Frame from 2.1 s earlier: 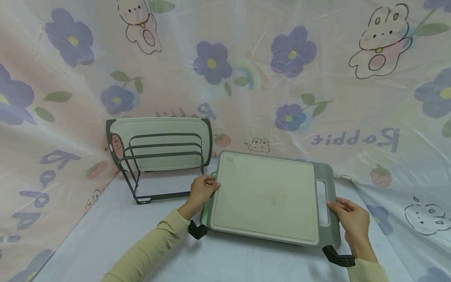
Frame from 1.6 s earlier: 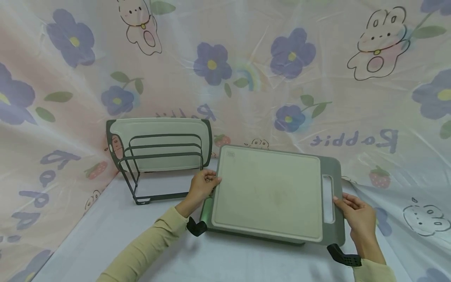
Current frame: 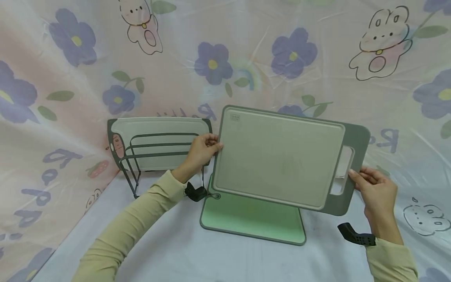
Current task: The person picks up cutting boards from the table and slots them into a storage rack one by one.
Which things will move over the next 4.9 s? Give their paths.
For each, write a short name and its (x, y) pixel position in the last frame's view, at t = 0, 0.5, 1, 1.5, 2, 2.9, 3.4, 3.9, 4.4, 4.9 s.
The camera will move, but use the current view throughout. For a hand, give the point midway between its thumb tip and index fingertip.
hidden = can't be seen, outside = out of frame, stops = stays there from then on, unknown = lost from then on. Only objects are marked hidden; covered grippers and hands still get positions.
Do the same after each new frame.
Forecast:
gray cutting board with handle: (288, 160) (287, 152) (285, 144) (281, 137) (272, 133) (253, 125) (237, 122) (224, 120) (208, 117) (194, 117)
left hand: (223, 142) (222, 135) (219, 129) (216, 123) (210, 121) (195, 117) (178, 115) (164, 115) (149, 114) (134, 114)
right hand: (358, 170) (355, 163) (349, 158) (343, 149) (331, 144) (310, 134) (293, 130) (282, 125) (268, 123) (254, 121)

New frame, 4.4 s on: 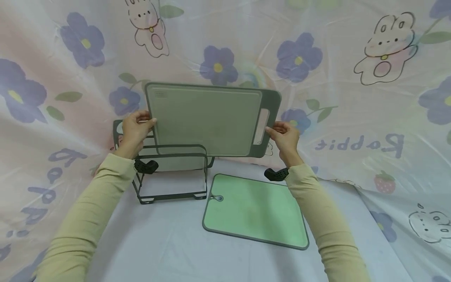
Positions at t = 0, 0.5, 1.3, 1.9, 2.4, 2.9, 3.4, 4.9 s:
gray cutting board with handle: (212, 120) (198, 120) (178, 123) (167, 128) (163, 135) (164, 141) (165, 145) (166, 148)
left hand: (154, 116) (140, 116) (120, 120) (106, 126) (103, 132) (106, 139) (109, 143) (110, 146)
right hand: (272, 126) (258, 124) (241, 125) (229, 129) (225, 134) (224, 139) (224, 143) (224, 148)

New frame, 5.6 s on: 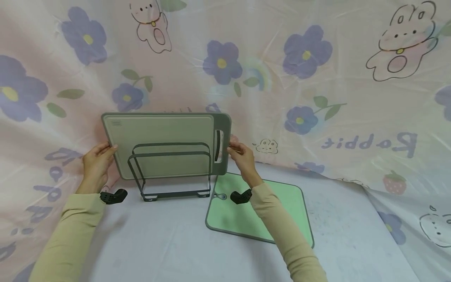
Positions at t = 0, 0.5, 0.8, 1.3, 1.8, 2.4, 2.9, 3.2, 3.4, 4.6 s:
left hand: (113, 143) (112, 144) (119, 145) (130, 153) (168, 157) (204, 170) (219, 185) (220, 191) (220, 193) (220, 199)
right hand: (231, 146) (243, 147) (253, 152) (270, 165) (286, 176) (300, 189) (308, 199) (309, 205) (309, 209) (309, 214)

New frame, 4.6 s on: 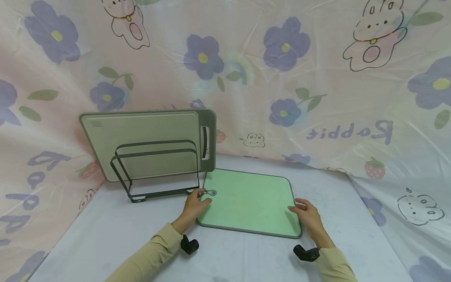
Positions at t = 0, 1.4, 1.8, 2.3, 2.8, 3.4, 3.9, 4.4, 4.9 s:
mint green cutting board: (249, 203) (253, 208) (254, 208) (254, 209) (259, 207) (266, 204) (270, 197) (272, 192) (275, 187)
left hand: (209, 196) (208, 199) (208, 199) (210, 200) (212, 198) (218, 193) (218, 186) (217, 180) (218, 175)
right hand: (296, 205) (302, 214) (303, 215) (305, 216) (312, 212) (323, 207) (328, 204) (331, 199) (336, 193)

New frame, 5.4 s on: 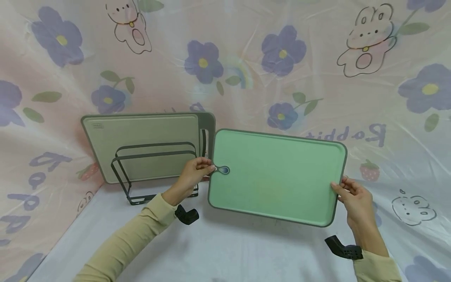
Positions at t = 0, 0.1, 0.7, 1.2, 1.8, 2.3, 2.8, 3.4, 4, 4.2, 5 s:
mint green cutting board: (276, 177) (277, 174) (274, 157) (275, 146) (269, 126) (256, 115) (234, 107) (211, 101) (185, 104) (179, 105) (158, 116)
left hand: (215, 167) (215, 164) (207, 150) (205, 143) (197, 123) (185, 111) (167, 104) (144, 101) (117, 104) (110, 107) (88, 118)
right hand: (339, 180) (339, 177) (340, 160) (346, 146) (341, 130) (326, 123) (303, 115) (279, 110) (254, 112) (248, 112) (227, 118)

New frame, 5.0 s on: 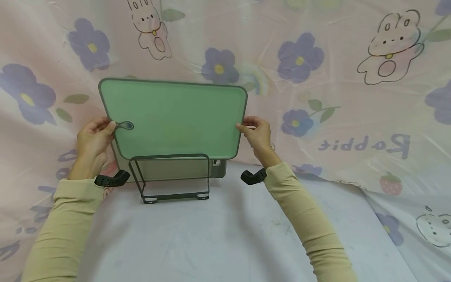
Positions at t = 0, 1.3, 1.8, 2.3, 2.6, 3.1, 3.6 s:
mint green cutting board: (175, 119) (164, 145) (163, 152) (165, 156) stops
left hand: (112, 119) (106, 145) (107, 152) (109, 157) (110, 159) stops
right hand: (241, 123) (224, 142) (222, 148) (223, 154) stops

